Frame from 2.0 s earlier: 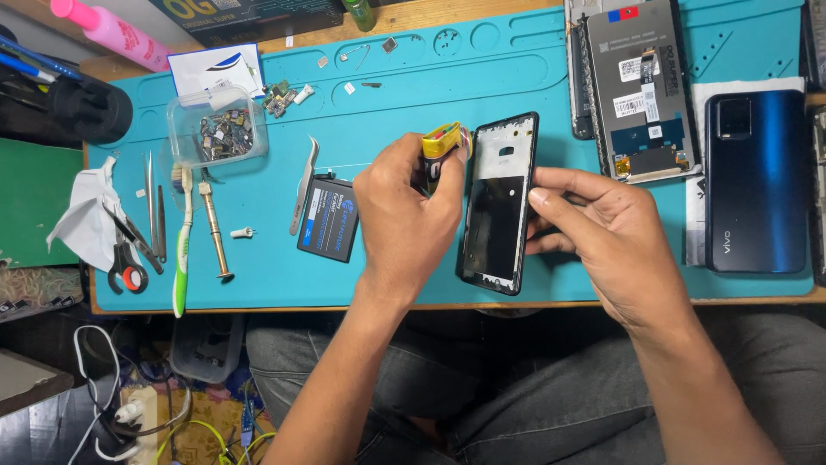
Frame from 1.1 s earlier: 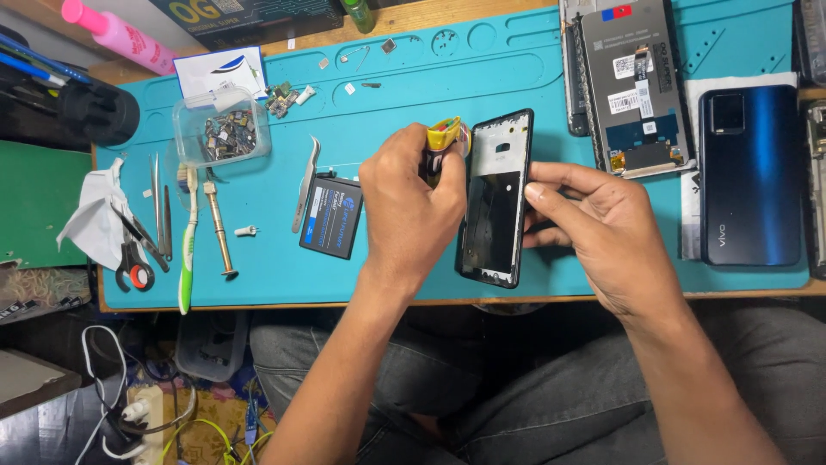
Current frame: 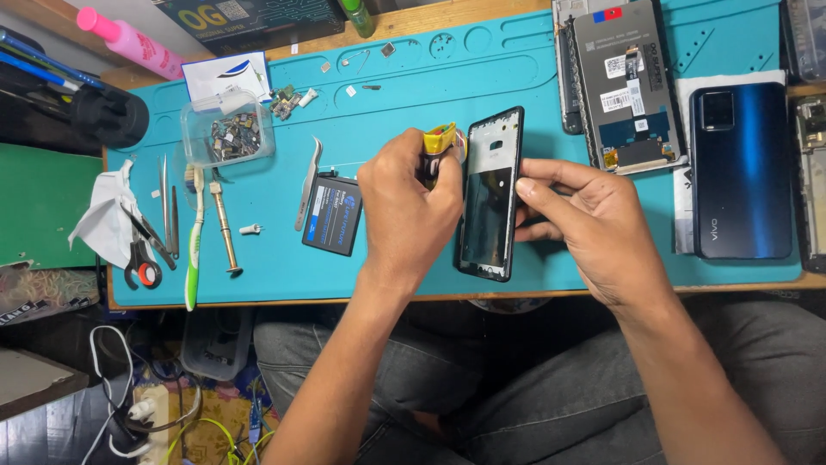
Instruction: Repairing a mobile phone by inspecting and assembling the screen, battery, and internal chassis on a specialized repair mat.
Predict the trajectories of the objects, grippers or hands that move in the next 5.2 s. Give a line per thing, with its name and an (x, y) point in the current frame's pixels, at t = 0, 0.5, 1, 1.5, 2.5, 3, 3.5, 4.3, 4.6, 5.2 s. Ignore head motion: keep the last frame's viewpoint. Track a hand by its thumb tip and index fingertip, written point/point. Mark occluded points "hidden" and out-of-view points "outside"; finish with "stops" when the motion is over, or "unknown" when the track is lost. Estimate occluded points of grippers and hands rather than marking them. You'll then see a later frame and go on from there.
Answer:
yellow glue tube: (440, 147) (440, 154) (438, 162) (439, 173) (439, 192) (437, 207) (437, 218) (433, 243) (433, 252) (432, 264)
left hand: (446, 153)/(439, 170) (447, 159)/(443, 176) (446, 168)/(441, 187) (446, 178)/(439, 195) (446, 199)/(437, 217) (445, 213)/(437, 228) (445, 223)/(438, 240) (441, 250)/(433, 265) (441, 259)/(434, 273) (442, 270)/(431, 283)

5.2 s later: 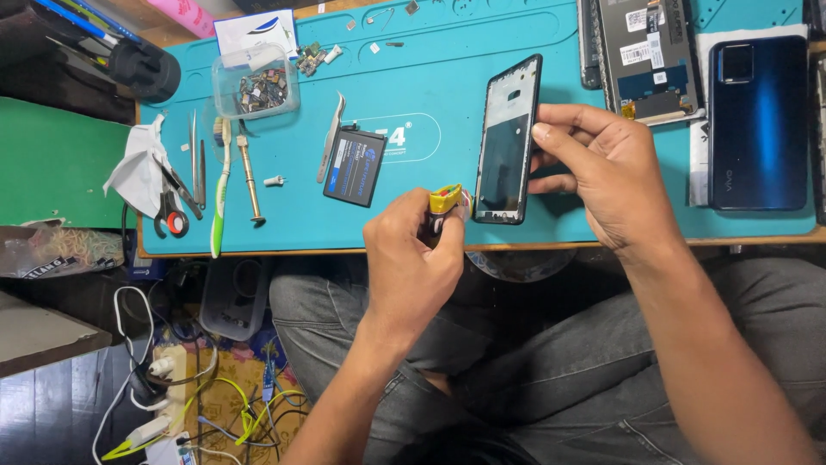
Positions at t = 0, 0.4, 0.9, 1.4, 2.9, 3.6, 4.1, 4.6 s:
yellow glue tube: (445, 205) (444, 213) (444, 222) (428, 216) (451, 112) stops
black and silver phone chassis: (506, 141) (508, 139) (508, 139) (510, 137) (576, 74) stops
left hand: (455, 212)/(444, 225) (452, 221)/(443, 235) (453, 228)/(450, 238) (447, 219)/(443, 233) (465, 113)/(457, 125) (466, 109)/(461, 119) (464, 113)/(458, 124) (462, 116)/(459, 125)
right hand: (541, 134)/(531, 115) (542, 133)/(533, 113) (543, 131)/(533, 111) (544, 129)/(535, 114) (568, 138)/(609, 99) (565, 140)/(604, 98) stops

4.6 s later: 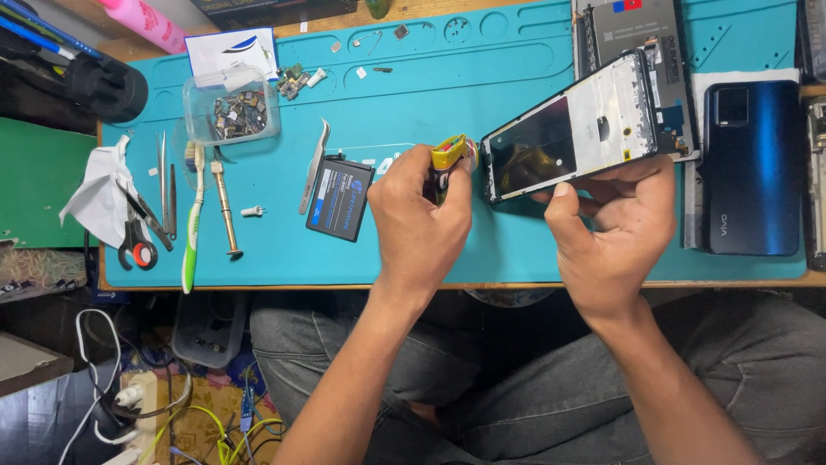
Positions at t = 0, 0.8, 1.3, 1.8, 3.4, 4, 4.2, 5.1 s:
yellow glue tube: (449, 159) (448, 163) (448, 168) (444, 164) (16, 252) (275, 231) (293, 230) (350, 246)
black and silver phone chassis: (572, 129) (568, 130) (568, 130) (569, 131) (540, 164) (533, 209) (535, 211) (460, 241)
left hand: (457, 164)/(453, 174) (458, 168)/(454, 182) (458, 173)/(451, 193) (460, 172)/(452, 186) outside/(17, 228) (275, 249)/(290, 223) (295, 248)/(310, 223) (371, 284)/(356, 242)
right hand: (560, 196)/(602, 159) (558, 199)/(601, 165) (558, 199)/(601, 162) (559, 198)/(603, 163) (597, 185)/(603, 170) (596, 214)/(597, 197) (598, 217)/(600, 197) (508, 269)/(531, 194)

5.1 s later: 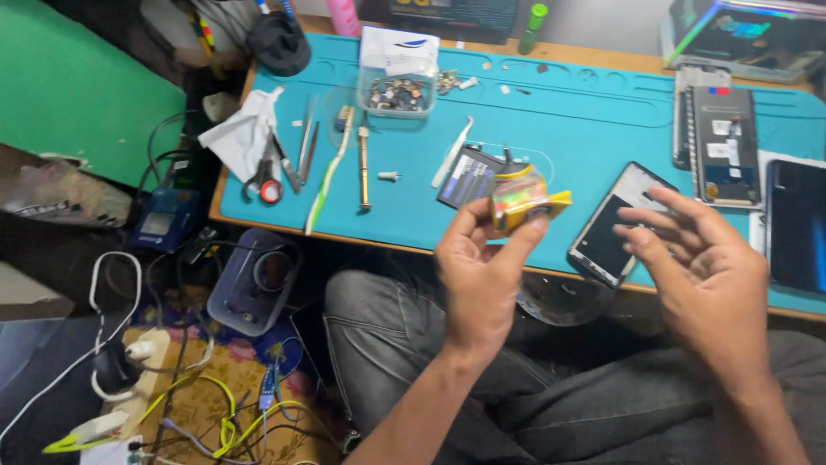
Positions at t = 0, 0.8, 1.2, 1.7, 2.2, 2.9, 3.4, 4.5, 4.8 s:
yellow glue tube: (521, 199) (511, 198) (532, 200) (528, 201) (528, 200) (531, 203) (516, 198) (302, 95) (303, 104)
small white glue cap: (388, 176) (419, 169) (455, 177) (459, 178) (458, 179) (478, 195) (472, 205) hidden hidden
red and blue sticker tab: (719, 90) (719, 90) (719, 90) (719, 90) (719, 90) (719, 90) (719, 90) (719, 90) (731, 73)
left hand: (539, 229)/(520, 200) (423, 178)/(417, 166) (468, 167)/(474, 184) (471, 169)/(472, 190) (468, 168)/(471, 186) (488, 200)/(473, 203) (465, 197)/(460, 223) (294, 143)/(281, 130) (489, 212)/(484, 197)
right hand: (636, 242)/(652, 192) (523, 217)/(516, 187) (525, 211)/(526, 178) (517, 210)/(522, 179) (514, 210)/(522, 179) (513, 220)/(536, 182) (521, 210)/(511, 193) (694, 156)/(749, 145) (688, 158)/(747, 141)

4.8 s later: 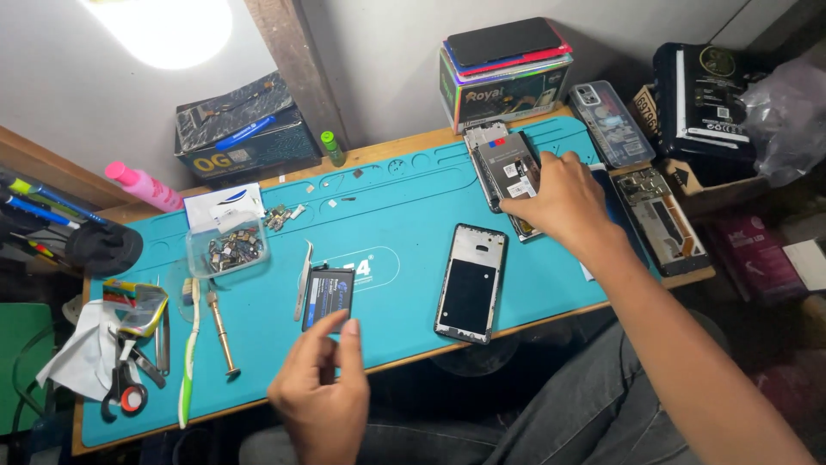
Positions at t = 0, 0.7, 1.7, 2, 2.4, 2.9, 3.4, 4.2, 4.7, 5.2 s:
replacement screen with barcode labels: (518, 183) (531, 197) (500, 343) (495, 346) (493, 350) (510, 365) (511, 341) (557, 300) (504, 299) (473, 375)
red and blue sticker tab: (497, 142) (499, 149) (449, 268) (446, 273) (443, 276) (448, 300) (417, 293) hidden hidden hidden
translucent blue protective film: hidden hidden (521, 384) (517, 386) (516, 391) (547, 390) (542, 376) (569, 343) (479, 337) (456, 324)
left hand: (349, 332)/(340, 320) (484, 263)/(474, 252) (439, 287)/(447, 267) (435, 287)/(445, 275) (434, 288)/(442, 278) (442, 312)/(442, 306) (416, 295)/(416, 290) (458, 370)/(458, 359) (479, 362)/(460, 324) (426, 332)/(426, 306)
right hand: (506, 208)/(539, 179) (503, 235)/(536, 174) (514, 319)/(486, 276) (513, 323)/(484, 277) (512, 326)/(486, 278) (520, 326)/(490, 291) (523, 313)/(498, 277) (566, 286)/(549, 247) (523, 310)/(503, 259) (507, 355)/(479, 306)

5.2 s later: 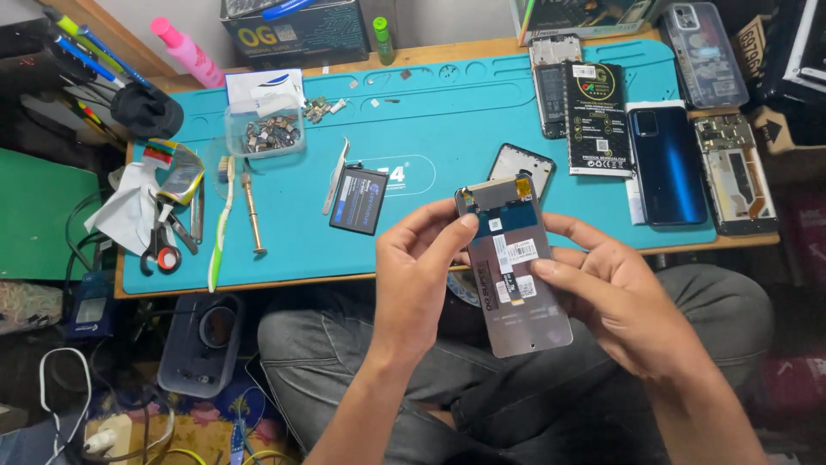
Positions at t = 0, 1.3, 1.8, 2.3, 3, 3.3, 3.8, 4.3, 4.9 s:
replacement screen with barcode labels: (515, 269) (509, 244) (509, 249) (525, 253) (538, 253) (587, 230) (606, 231) (728, 286) (740, 306)
translucent blue protective film: (506, 218) (507, 215) (505, 224) (522, 222) (574, 233) (520, 273) (472, 297) hidden hidden
left hand: (467, 231)/(471, 207) (478, 232)/(484, 226) (471, 232)/(477, 217) (492, 234)/(500, 215) (540, 259)/(553, 235) (498, 292)/(500, 275) (482, 309)/(463, 296) (646, 283)/(643, 262) (737, 276)/(769, 230)
right hand: (547, 269)/(525, 219) (537, 272)/(537, 216) (537, 271)/(533, 233) (539, 276)/(533, 219) (555, 270)/(570, 176) (604, 245)/(636, 158) (630, 239)/(650, 162) (743, 304)/(793, 223) (734, 327)/(784, 272)

